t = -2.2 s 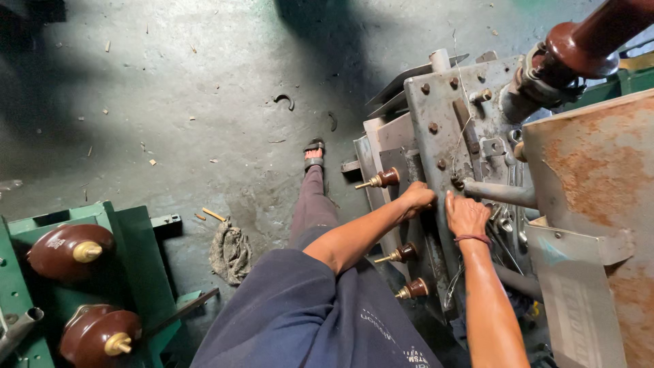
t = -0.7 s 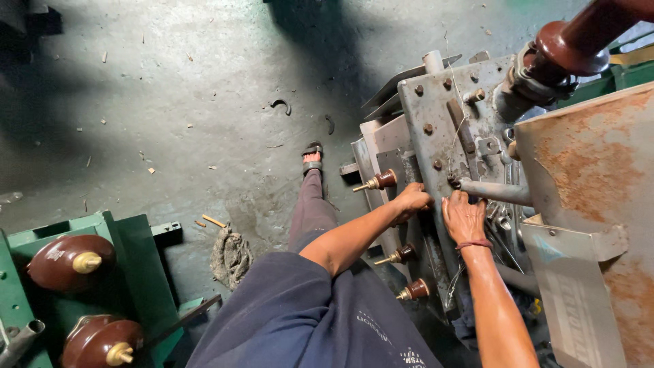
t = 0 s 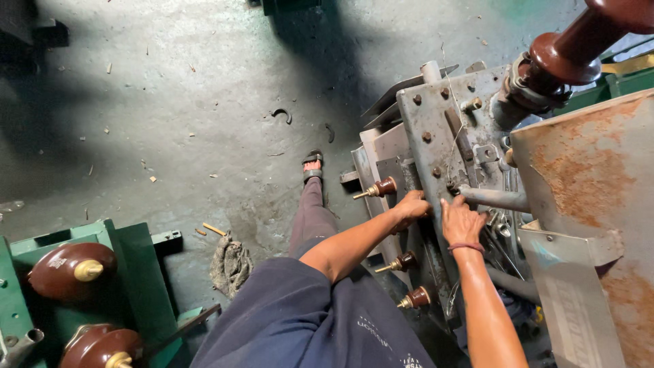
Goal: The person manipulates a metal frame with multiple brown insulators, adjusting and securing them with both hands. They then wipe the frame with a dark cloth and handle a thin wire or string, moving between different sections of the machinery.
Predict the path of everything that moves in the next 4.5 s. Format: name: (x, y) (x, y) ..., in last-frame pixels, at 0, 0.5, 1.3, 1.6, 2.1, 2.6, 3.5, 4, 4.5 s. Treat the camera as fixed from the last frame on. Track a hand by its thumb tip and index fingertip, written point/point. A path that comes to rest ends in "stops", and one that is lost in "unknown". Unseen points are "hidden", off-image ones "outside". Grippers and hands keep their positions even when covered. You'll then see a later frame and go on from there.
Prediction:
left hand: (434, 208)/(439, 204) (435, 206)/(437, 185) (447, 205)/(443, 200) (447, 189)/(448, 200) (445, 195)/(431, 192) (447, 191)/(435, 183) (448, 189)/(439, 183) (439, 188)/(427, 179) (420, 187)/(420, 185)
right hand: (442, 200)/(458, 203) (446, 197)/(451, 212) (446, 203)/(462, 202) (446, 197)/(455, 212) (445, 202)/(457, 206) (449, 198)/(457, 211) (445, 203)/(458, 205) (434, 209)/(451, 212) (396, 272)/(403, 280)

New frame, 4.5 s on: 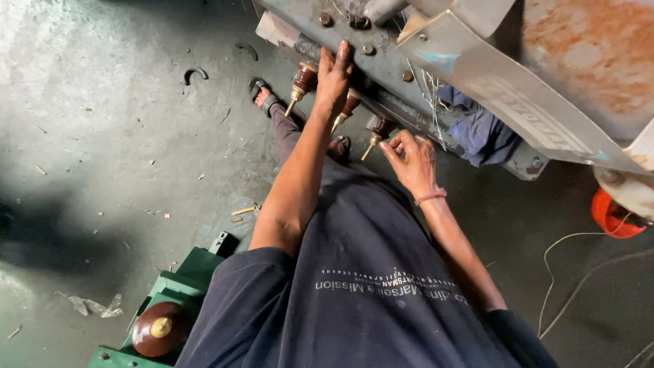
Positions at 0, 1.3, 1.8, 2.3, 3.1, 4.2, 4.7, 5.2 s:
thin bent metal wire: hidden hidden hidden hidden hidden outside (344, 19) (344, 19)
left hand: (345, 40)/(346, 35) (307, 21)/(315, 21) (319, 14)/(332, 4) (325, 12)/(331, 6) (343, 20)/(353, 3) (323, 18)/(317, 12) outside outside
right hand: (380, 144)/(393, 146) (439, 122)/(468, 129) (484, 76)/(503, 64) (402, 104)/(422, 94) (424, 64)/(430, 61) (342, 46)/(344, 20) (396, 56)/(399, 52) (424, 76)/(429, 73)

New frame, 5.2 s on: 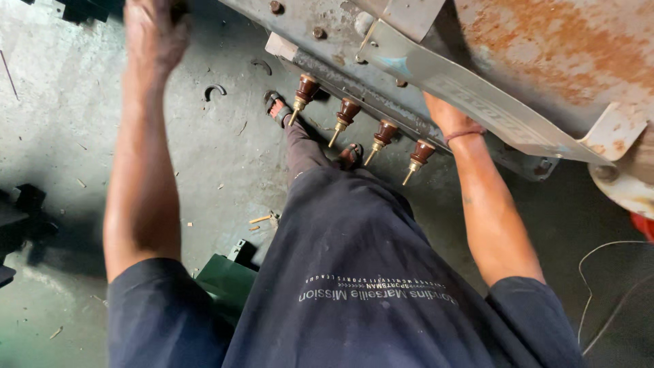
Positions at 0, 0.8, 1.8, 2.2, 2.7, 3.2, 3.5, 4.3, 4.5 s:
left hand: (179, 7)/outside (357, 79)/(357, 76) (372, 78)/(369, 56) (386, 91)/(389, 74) (395, 99)/(396, 88) (398, 102)/(402, 87) (399, 99)/(401, 79) (419, 118)/(416, 107) (426, 122)/(430, 111)
right hand: (425, 81)/(430, 78) (415, 113)/(425, 117) (407, 130)/(414, 132) (415, 126)/(423, 128) (401, 86)/(417, 72) (399, 81)/(412, 67) (402, 83)/(416, 70) (430, 155)/(442, 162) (438, 146)/(448, 151)

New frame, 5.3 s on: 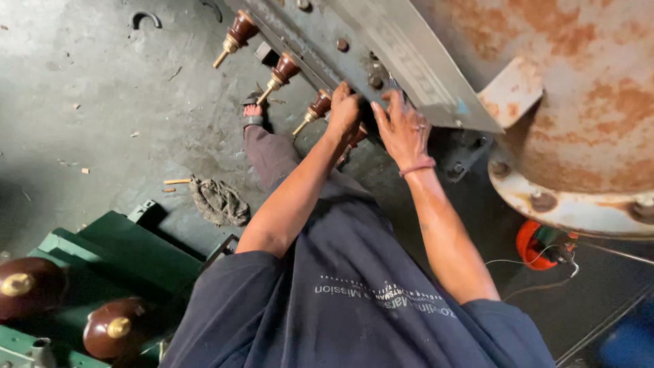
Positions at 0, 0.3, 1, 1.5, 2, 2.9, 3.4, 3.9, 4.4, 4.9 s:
left hand: (363, 94)/(369, 78) (367, 91)/(371, 73) (370, 82)/(373, 59) (367, 81)/(368, 60) (370, 77)/(371, 58) (350, 88)/(343, 71) (356, 83)/(353, 68) (369, 74)/(365, 53) (372, 76)/(366, 50) (374, 69)/(368, 46)
right hand: (375, 108)/(388, 101) (373, 78)/(386, 66) (369, 62)/(383, 39) (365, 56)/(381, 49) (371, 63)/(386, 44) (348, 69)/(360, 70) (353, 56)/(372, 53) (364, 58)/(384, 42) (368, 47)/(387, 46) (372, 49)/(389, 39)

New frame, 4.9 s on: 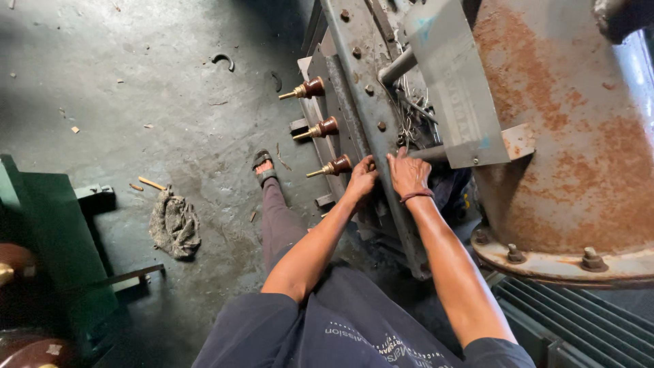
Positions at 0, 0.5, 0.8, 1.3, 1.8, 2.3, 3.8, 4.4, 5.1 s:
left hand: (384, 168)/(387, 151) (381, 167)/(389, 158) (382, 168)/(389, 160) (390, 163)/(399, 154) (388, 166)/(396, 155) (385, 165)/(390, 160) (380, 171)/(385, 165) stops
right hand: (388, 154)/(402, 155) (388, 161)/(401, 158) (391, 160)/(403, 160) (396, 156)/(409, 158) (399, 159)/(413, 152) (399, 152)/(416, 147) (389, 158)/(405, 161) stops

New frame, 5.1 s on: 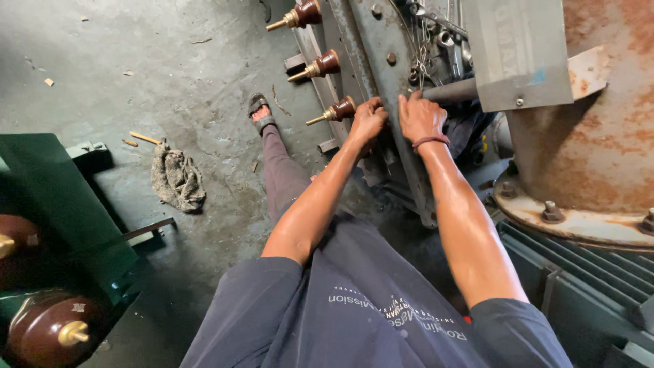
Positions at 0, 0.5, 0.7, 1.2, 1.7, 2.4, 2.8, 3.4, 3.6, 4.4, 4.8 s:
short thin metal wire: hidden hidden hidden hidden hidden hidden hidden hidden hidden (412, 65) (394, 78)
left hand: (390, 110)/(392, 105) (386, 114)/(384, 88) (385, 114)/(383, 78) (407, 95)/(393, 66) (406, 103)/(397, 74) (394, 103)/(392, 104) (392, 101)/(386, 99) (389, 104)/(389, 95) (389, 105)/(388, 97) (408, 77)/(401, 68) (394, 106)/(392, 109)
right hand: (400, 97)/(417, 96) (395, 92)/(409, 98) (396, 97)/(415, 95) (420, 86)/(436, 87) (415, 94)/(422, 99) (397, 107)/(410, 105) (394, 102)/(410, 103) (395, 104)/(408, 105) (394, 103)/(410, 100) (411, 118)/(421, 89) (391, 115)/(395, 110)

